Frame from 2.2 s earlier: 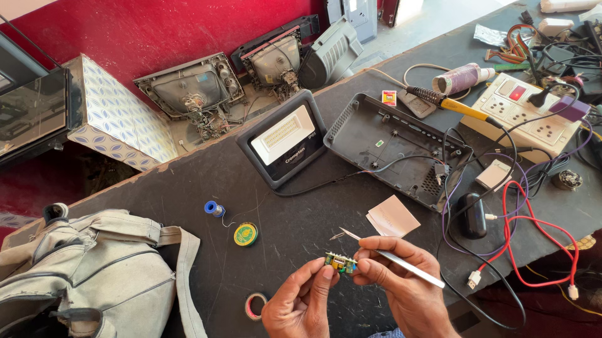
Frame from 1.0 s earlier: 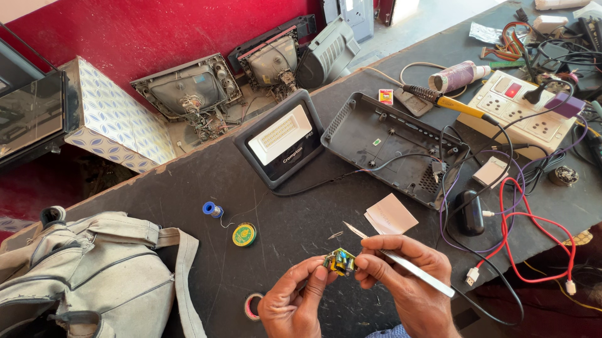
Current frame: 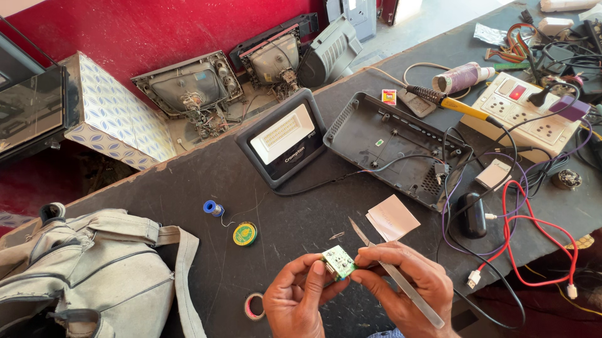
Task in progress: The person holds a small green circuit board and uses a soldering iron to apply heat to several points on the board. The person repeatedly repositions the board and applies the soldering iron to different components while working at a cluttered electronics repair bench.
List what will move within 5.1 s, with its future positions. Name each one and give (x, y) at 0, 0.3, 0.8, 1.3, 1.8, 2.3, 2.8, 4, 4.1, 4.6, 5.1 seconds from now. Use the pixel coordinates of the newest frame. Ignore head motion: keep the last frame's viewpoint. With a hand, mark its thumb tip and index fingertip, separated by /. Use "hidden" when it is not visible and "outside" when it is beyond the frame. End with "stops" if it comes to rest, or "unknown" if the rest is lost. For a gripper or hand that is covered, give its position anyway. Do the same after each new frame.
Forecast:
small green circuit board: (339, 262) (338, 263) (339, 262) (340, 263) (350, 264) (300, 268) (287, 276) (302, 260) stops
metal tweezers: (395, 273) (394, 273) (386, 267) (382, 269) (382, 266) (352, 254) (318, 244) (332, 250) stops
yellow soldering iron: (453, 105) (453, 105) (453, 105) (453, 105) (453, 105) (453, 105) (453, 105) (449, 155) (434, 200) (416, 294) (416, 294)
left hand: (316, 262)/(319, 252) (317, 263)/(322, 256) (327, 268)/(327, 262) (336, 272)/(332, 265) (348, 274)/(344, 265) (290, 280)/(287, 269) (264, 284)/(270, 275) (283, 267)/(287, 255) (282, 268)/(286, 256) (278, 263)/(283, 255) (279, 263)/(283, 256)
right hand: (355, 273)/(362, 251) (357, 274)/(361, 249) (352, 273)/(355, 246) (349, 278)/(352, 246) (353, 274)/(356, 245) (339, 263)/(332, 243) (336, 271)/(314, 253) (489, 171)/(480, 170) (478, 223)/(476, 218) (481, 300)/(465, 282) (460, 289)/(448, 293)

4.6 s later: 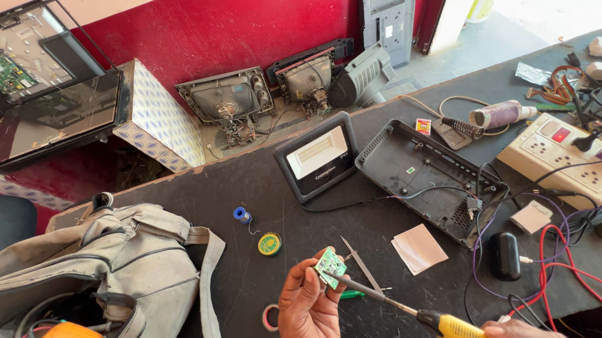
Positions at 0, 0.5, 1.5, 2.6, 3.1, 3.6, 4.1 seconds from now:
right hand: outside/(495, 319) (487, 326)/(473, 328) outside/(490, 332) outside/(481, 328) outside/(484, 332) outside/(485, 332) outside/(481, 329)

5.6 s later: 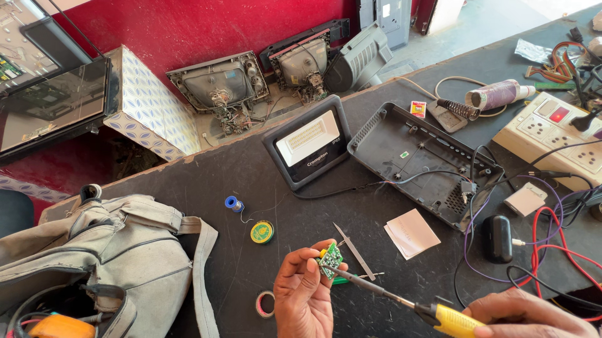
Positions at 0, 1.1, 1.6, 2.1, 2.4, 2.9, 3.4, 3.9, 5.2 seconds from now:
small green circuit board: (329, 260) (336, 229) (335, 229) (336, 229) (335, 230) (335, 230) (334, 231) (334, 229) (350, 240)
yellow soldering iron: (438, 315) (444, 272) (445, 269) (445, 269) (444, 269) (444, 268) (444, 268) (444, 267) (467, 225)
left hand: (310, 259)/(314, 252) (321, 229)/(325, 223) (323, 230)/(328, 221) (322, 230)/(326, 224) (321, 230)/(326, 222) (319, 229)/(324, 224) (321, 229)/(326, 222) (322, 230)/(327, 223) (337, 241)/(340, 233)
right hand: outside/(479, 329) (476, 301)/(475, 285) (479, 287)/(475, 277) (478, 287)/(471, 270) (477, 286)/(469, 269) (476, 284)/(469, 267) (480, 284)/(470, 268) (484, 281)/(471, 265) (514, 275)/(496, 243)

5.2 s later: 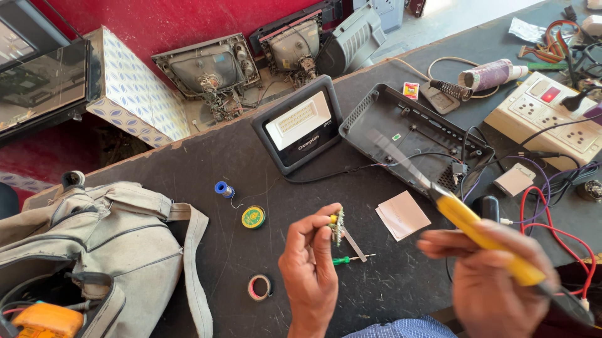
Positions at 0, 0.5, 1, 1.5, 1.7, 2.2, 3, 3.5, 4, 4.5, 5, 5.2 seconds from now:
small green circuit board: (338, 226) (361, 236) (362, 235) (330, 222) stops
yellow soldering iron: (453, 208) (414, 189) (413, 188) (433, 191) (436, 239) (435, 280) (437, 274) (438, 271) (430, 282) (426, 286) (430, 285) (441, 248)
left hand: (325, 228)/(328, 220) (352, 241)/(354, 236) (357, 243)/(357, 232) (311, 223)/(318, 214) (301, 219)/(309, 210) stops
right hand: (498, 255)/(481, 226) (363, 259)/(397, 232) (364, 258)/(400, 231) (431, 258)/(430, 215) (484, 302)/(462, 243) (488, 301)/(468, 281) (490, 285)/(469, 272) (494, 281)/(472, 270) (472, 304)/(459, 276) (452, 313)/(441, 282) (466, 320)/(452, 289) (466, 291)/(463, 256)

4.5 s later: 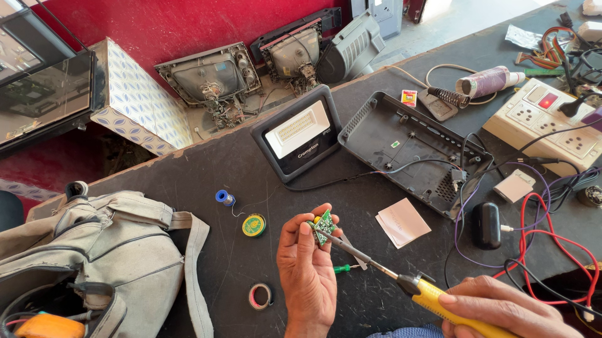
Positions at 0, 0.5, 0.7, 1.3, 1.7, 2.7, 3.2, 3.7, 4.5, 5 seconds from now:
small green circuit board: (323, 227) (324, 227) (326, 227) (338, 239) (347, 236) (367, 230) (364, 231) stops
yellow soldering iron: (426, 294) (431, 292) (441, 256) (365, 213) (371, 207) (393, 204) (389, 205) stops
tiny green capacitor: hidden hidden hidden hidden (319, 240) (302, 241) (299, 241) (299, 240) (307, 241) (307, 243)
left hand: (302, 226)/(311, 217) (301, 226)/(309, 219) (303, 229)/(310, 218) (314, 241)/(322, 229) (311, 244)/(320, 233) (292, 245)/(305, 238) (290, 246)/(301, 238) (290, 246)/(301, 238) (302, 247)/(304, 236) (302, 246)/(304, 236)
right hand: (453, 322)/(441, 290) (467, 328)/(453, 297) (467, 299)/(463, 264) (328, 258)/(359, 233) (339, 252)/(373, 224) (362, 248)/(395, 217) (361, 250)/(391, 218) (359, 252)/(390, 220) stops

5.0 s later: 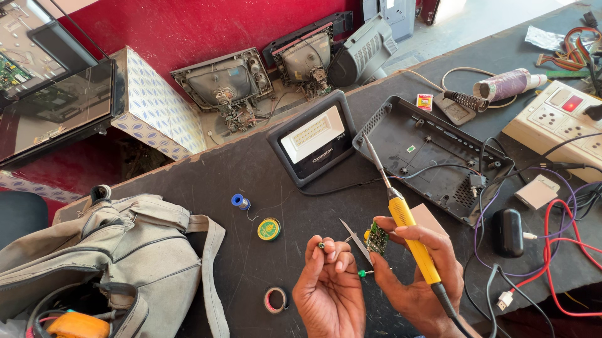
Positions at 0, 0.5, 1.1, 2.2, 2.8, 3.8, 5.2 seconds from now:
tiny green capacitor: (321, 246) (319, 247) (321, 248) (309, 244) (353, 256) (353, 258) (313, 253)
left hand: (315, 249)/(317, 239) (311, 252)/(311, 240) (316, 254)/(314, 242) (306, 248)/(306, 240) (346, 260)/(348, 251) (351, 263)/(349, 252) (381, 267)/(379, 259)
right hand: (372, 258)/(402, 227) (372, 260)/(403, 227) (372, 259)/(403, 226) (366, 264)/(397, 237) (383, 260)/(410, 223) (407, 251)/(419, 215) (393, 253)/(410, 220)

